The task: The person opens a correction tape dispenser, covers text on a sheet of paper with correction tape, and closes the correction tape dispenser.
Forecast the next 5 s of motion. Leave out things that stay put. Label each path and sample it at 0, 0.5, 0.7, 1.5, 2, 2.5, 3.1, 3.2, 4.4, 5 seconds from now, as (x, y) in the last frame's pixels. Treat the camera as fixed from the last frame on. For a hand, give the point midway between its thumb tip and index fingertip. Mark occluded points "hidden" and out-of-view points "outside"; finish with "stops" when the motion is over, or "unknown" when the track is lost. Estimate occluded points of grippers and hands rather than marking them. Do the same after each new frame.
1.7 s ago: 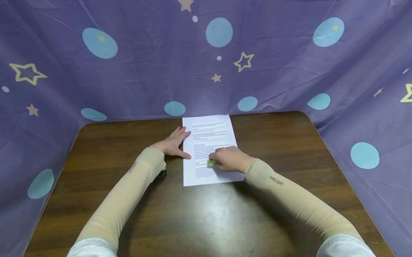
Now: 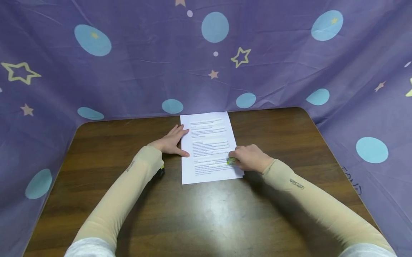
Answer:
green correction tape dispenser: (231, 161) (239, 160) (240, 160) (226, 160) (221, 164) (212, 168) (222, 152) (223, 152) (215, 160) (208, 169)
right hand: (231, 161) (237, 161) (237, 160) (224, 162) (218, 166) (211, 168) (218, 153) (219, 153) (211, 162) (206, 171)

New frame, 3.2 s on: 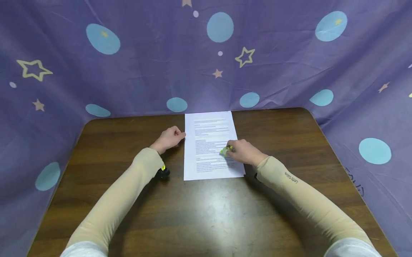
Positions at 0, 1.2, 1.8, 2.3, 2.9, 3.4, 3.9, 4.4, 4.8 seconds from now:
green correction tape dispenser: (226, 151) (217, 158) (211, 166) (211, 167) (210, 167) (213, 166) (220, 166) (225, 165) (229, 165)
left hand: (178, 136) (183, 145) (188, 151) (187, 151) unknown
right hand: (222, 152) (214, 160) (209, 168) (209, 169) (210, 169) (214, 168) (220, 167) (225, 166) (229, 166)

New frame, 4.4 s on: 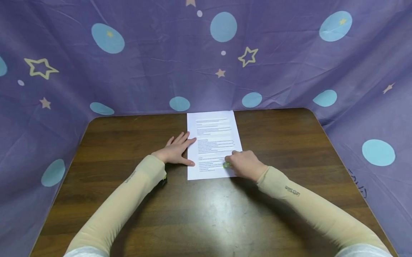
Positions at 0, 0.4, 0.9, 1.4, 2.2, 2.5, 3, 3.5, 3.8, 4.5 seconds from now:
green correction tape dispenser: (227, 164) (231, 165) (237, 164) (243, 163) (235, 165) (220, 166) (205, 168) (202, 168) (203, 167) (214, 167)
right hand: (227, 166) (231, 166) (237, 164) (241, 165) (234, 167) (218, 167) (203, 170) (201, 169) (203, 168) (215, 167)

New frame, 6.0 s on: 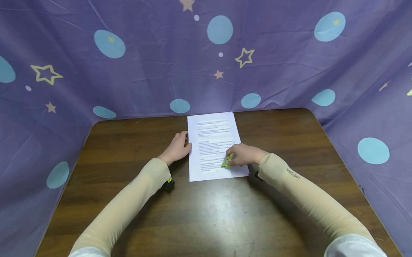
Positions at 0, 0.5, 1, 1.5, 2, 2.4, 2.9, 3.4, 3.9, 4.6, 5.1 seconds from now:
green correction tape dispenser: (228, 161) (224, 159) (226, 154) (222, 150) (223, 148) (222, 148) (226, 143) (220, 143) (220, 144) stops
left hand: (184, 137) (183, 137) (184, 138) (183, 139) (184, 140) (184, 140) (187, 139) (207, 148) stops
right hand: (222, 163) (219, 161) (220, 156) (217, 152) (217, 150) (216, 149) (218, 145) (213, 146) (212, 147) (214, 149) (215, 148)

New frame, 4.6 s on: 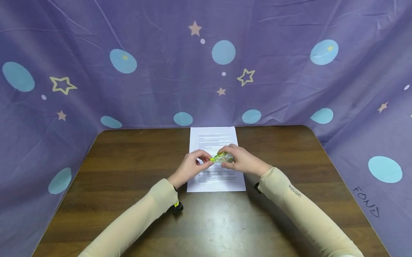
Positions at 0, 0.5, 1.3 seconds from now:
green correction tape dispenser: (223, 158) (222, 157) (260, 142)
left hand: (207, 162) (207, 160) (196, 164)
right hand: (215, 160) (216, 160) (255, 143)

